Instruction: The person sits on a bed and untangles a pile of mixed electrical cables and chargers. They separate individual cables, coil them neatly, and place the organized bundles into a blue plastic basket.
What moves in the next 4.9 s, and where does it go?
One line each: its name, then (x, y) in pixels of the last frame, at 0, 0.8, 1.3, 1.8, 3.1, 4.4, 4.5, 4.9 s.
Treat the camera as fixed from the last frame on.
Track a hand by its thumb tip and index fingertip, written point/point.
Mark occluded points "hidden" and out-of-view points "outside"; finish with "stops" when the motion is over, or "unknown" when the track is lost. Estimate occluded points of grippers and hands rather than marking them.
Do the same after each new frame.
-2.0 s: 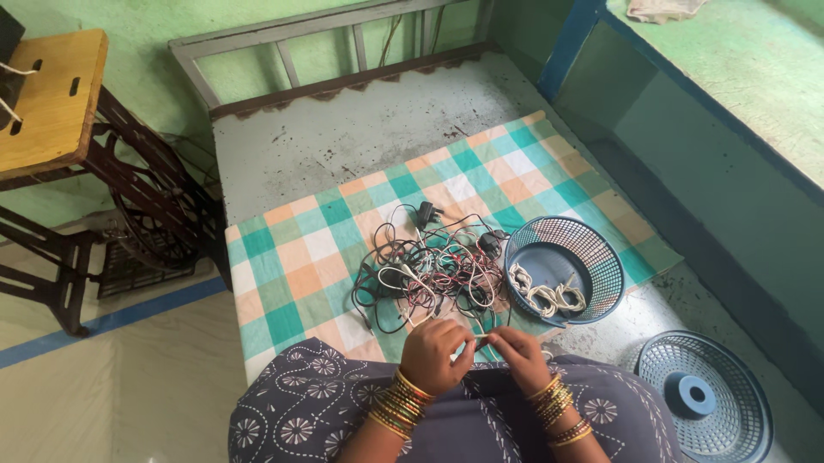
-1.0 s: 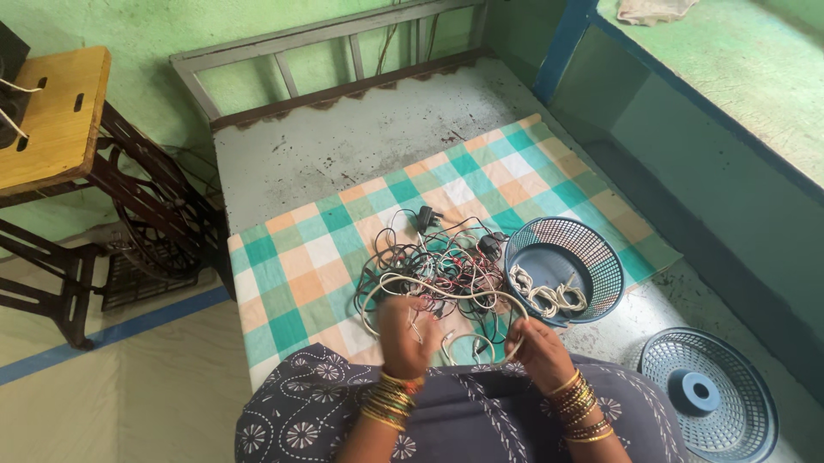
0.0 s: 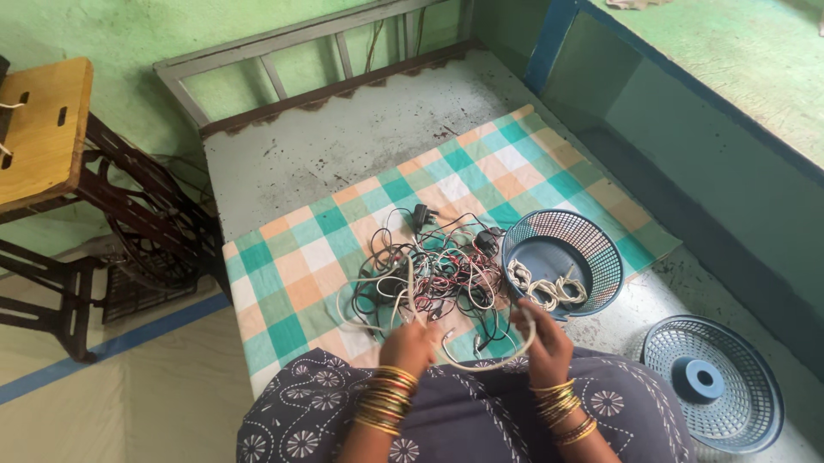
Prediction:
long cream-white cable: (470, 367) (446, 345) (437, 345) (422, 351) (426, 324) (444, 351) (431, 353) (412, 310)
left hand: (433, 327)/(431, 346) (478, 336)/(467, 343) (389, 331)/(397, 334) (332, 294)/(329, 294) (319, 312)/(329, 334) (432, 350)/(427, 364) (388, 361)/(392, 375) (310, 309)/(325, 340)
right hand: (523, 324)/(522, 301) (471, 352)/(470, 347) (483, 342)/(489, 351) (512, 331)/(519, 334) (517, 323)/(525, 327) (493, 340)/(498, 346) (494, 338)/(498, 345) (499, 326)/(510, 332)

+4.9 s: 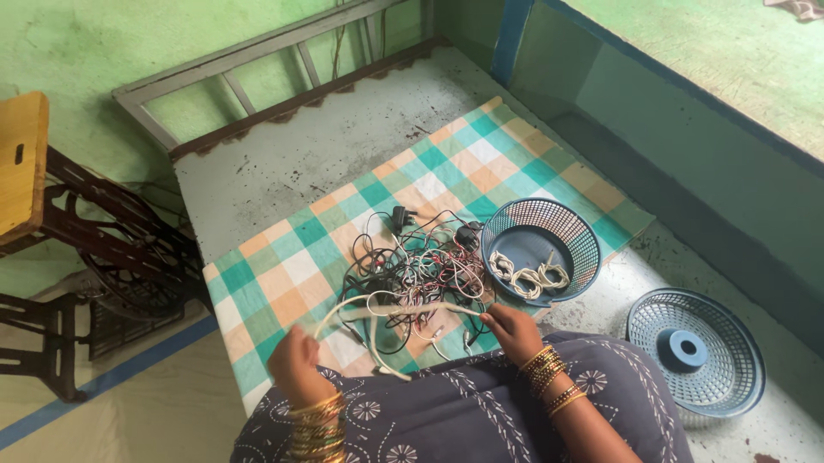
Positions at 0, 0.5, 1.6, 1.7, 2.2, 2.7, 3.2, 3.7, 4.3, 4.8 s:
long cream-white cable: (393, 310) (390, 301) (389, 326) (391, 326) (391, 330) (385, 332) (405, 316) (392, 339) (436, 313) (439, 343)
left hand: (288, 320)/(306, 349) (476, 353)/(460, 335) (461, 345)/(452, 345) (462, 349)/(451, 350) (458, 348)/(449, 352) (444, 335)/(437, 339) (389, 321)/(384, 327) (456, 345)/(447, 352) (399, 323)/(399, 325) (443, 340)/(434, 346)
right hand: (481, 316)/(493, 321) (461, 349)/(465, 342) (465, 341)/(467, 346) (467, 344)/(468, 351) (468, 351)/(471, 353) (491, 323)/(495, 319) (512, 319)/(511, 315) (453, 357)/(452, 343) (540, 287)/(536, 294) (458, 359)/(448, 325)

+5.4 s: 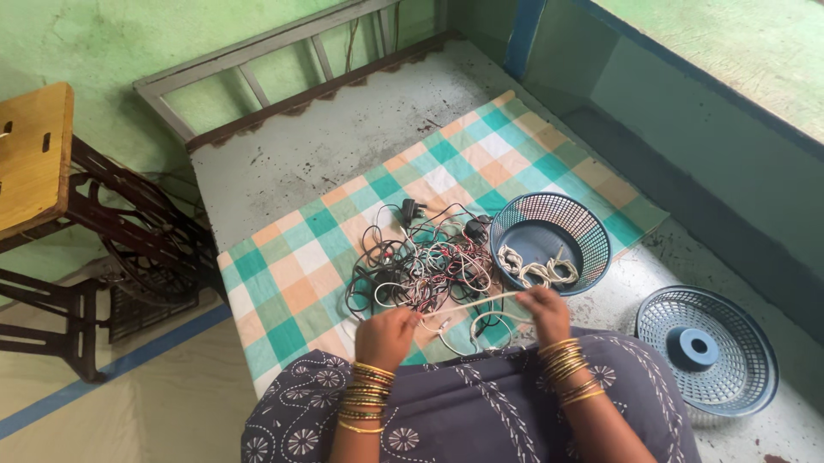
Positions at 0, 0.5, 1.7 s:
left hand: (418, 312)/(405, 324) (431, 322)/(418, 332) (432, 322)/(424, 329)
right hand: (522, 296)/(524, 299) (480, 334)/(479, 302) (492, 319)/(498, 291)

